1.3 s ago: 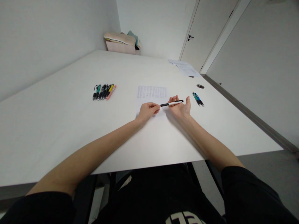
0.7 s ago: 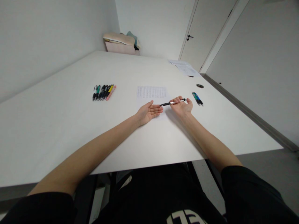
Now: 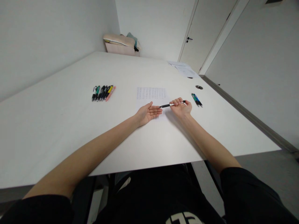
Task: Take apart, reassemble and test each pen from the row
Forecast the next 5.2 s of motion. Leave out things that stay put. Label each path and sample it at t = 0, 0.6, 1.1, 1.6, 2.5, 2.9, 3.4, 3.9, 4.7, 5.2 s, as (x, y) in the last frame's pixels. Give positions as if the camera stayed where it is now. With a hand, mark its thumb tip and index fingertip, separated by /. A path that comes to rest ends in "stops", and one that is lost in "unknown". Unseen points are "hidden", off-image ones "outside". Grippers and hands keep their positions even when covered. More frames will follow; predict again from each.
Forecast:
white pen with black grip: (172, 104) (171, 101) (169, 95) (188, 97) (193, 100) stops
pink pen barrel: (111, 93) (111, 93) (111, 93) (111, 93) (111, 93) (111, 93) (111, 93) (110, 93) (119, 93) (148, 99)
left hand: (152, 102)/(159, 107) (160, 109)/(159, 111) (158, 106)/(158, 110) (135, 102)/(135, 109) (136, 105)/(136, 111) (136, 104)/(136, 111) (109, 100)/(102, 101) (108, 99)/(102, 100) (114, 93)/(113, 94) (137, 101)/(134, 101)
right hand: (186, 99)/(183, 102) (175, 94)/(173, 96) (165, 100)/(168, 99) (192, 101)/(191, 100) (179, 101)/(178, 103) (173, 110)/(174, 111) (172, 110)/(173, 111) (172, 110)/(173, 111) (172, 110)/(173, 111) (171, 107)/(168, 107)

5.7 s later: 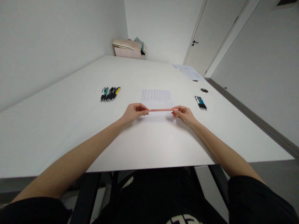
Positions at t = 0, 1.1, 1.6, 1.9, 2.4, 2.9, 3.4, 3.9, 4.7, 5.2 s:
right hand: (174, 111)/(172, 110) (176, 107)/(175, 116) (169, 114)/(168, 110) (170, 112)/(168, 113) stops

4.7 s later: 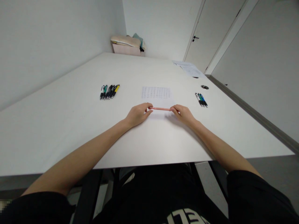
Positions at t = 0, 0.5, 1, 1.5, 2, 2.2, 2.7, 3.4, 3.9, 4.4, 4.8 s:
pink pen tip cone: hidden hidden (148, 106) (149, 105) (148, 109) (145, 115) (142, 116) stops
left hand: (152, 111)/(153, 108) (151, 109)/(151, 108) (149, 105)/(148, 111) (150, 106)/(149, 106) (147, 109)/(148, 109) (145, 116)/(146, 115) (143, 117)/(144, 116) (145, 110)/(146, 110) (152, 112)/(153, 108) stops

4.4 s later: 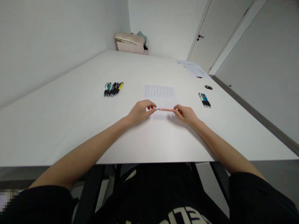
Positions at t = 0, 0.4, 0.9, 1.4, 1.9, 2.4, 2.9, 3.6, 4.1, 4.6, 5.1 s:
small metal spring: hidden (157, 108) (157, 107) (156, 106) (154, 106) (153, 114) stops
left hand: (156, 109)/(156, 108) (154, 109)/(155, 108) (153, 107)/(154, 107) (154, 106)/(153, 106) (152, 106)/(151, 106) (151, 115)/(151, 115) (150, 116)/(150, 116) (149, 107)/(148, 109) (157, 108)/(160, 105) (158, 110)/(161, 106) (157, 107)/(157, 107)

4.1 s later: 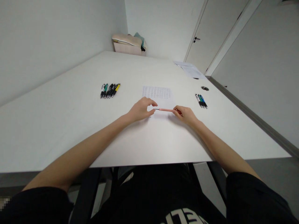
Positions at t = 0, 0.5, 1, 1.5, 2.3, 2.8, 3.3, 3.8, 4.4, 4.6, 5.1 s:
pink pen barrel: (171, 111) (170, 110) (171, 109) (173, 109) (176, 106) (177, 104) (177, 104) (177, 104) (177, 107) (179, 107) (184, 116)
black ink refill: (158, 110) (157, 108) (159, 109) (158, 107) (152, 106) (164, 113) (165, 116) stops
left hand: (154, 110)/(156, 107) (155, 112)/(158, 108) (154, 109)/(154, 109) (151, 108)/(151, 108) (145, 107)/(145, 107) (157, 113)/(158, 114) (158, 115)/(158, 117) (157, 115)/(158, 117) (144, 105)/(144, 107) (139, 105)/(138, 106) (138, 108)/(137, 109)
right hand: (173, 112)/(174, 113) (173, 111)/(174, 112) (174, 110)/(175, 112) (176, 110)/(176, 111) (179, 108)/(179, 109) (179, 106)/(178, 105) (179, 106)/(179, 105) (179, 106)/(179, 105) (179, 107)/(177, 106) (181, 108)/(179, 108) (185, 117)/(184, 117)

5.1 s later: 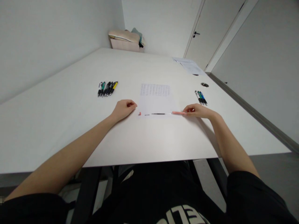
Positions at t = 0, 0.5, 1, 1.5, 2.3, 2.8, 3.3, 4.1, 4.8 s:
pink pen barrel: (183, 113) (184, 114) (185, 114) (185, 114) (184, 114) (184, 113) (178, 104) (181, 101) (177, 103)
black ink refill: (164, 114) (164, 114) (164, 114) (164, 114) (164, 114) (164, 114) (164, 114) (164, 112) (156, 101)
left hand: (136, 105)/(136, 107) (137, 106)/(136, 107) (136, 105)/(135, 106) (136, 105)/(135, 106) (136, 105)/(136, 107) (137, 105)/(136, 106) (151, 111)/(150, 112) (154, 110)/(153, 112) (146, 100)/(146, 101)
right hand: (185, 115)/(184, 114) (186, 116)/(185, 114) (188, 104)/(190, 105) (187, 104)/(189, 105) (184, 114)/(185, 113) (184, 116)/(184, 115) (179, 106)/(177, 105) (182, 103)/(181, 103) (179, 104)/(177, 104)

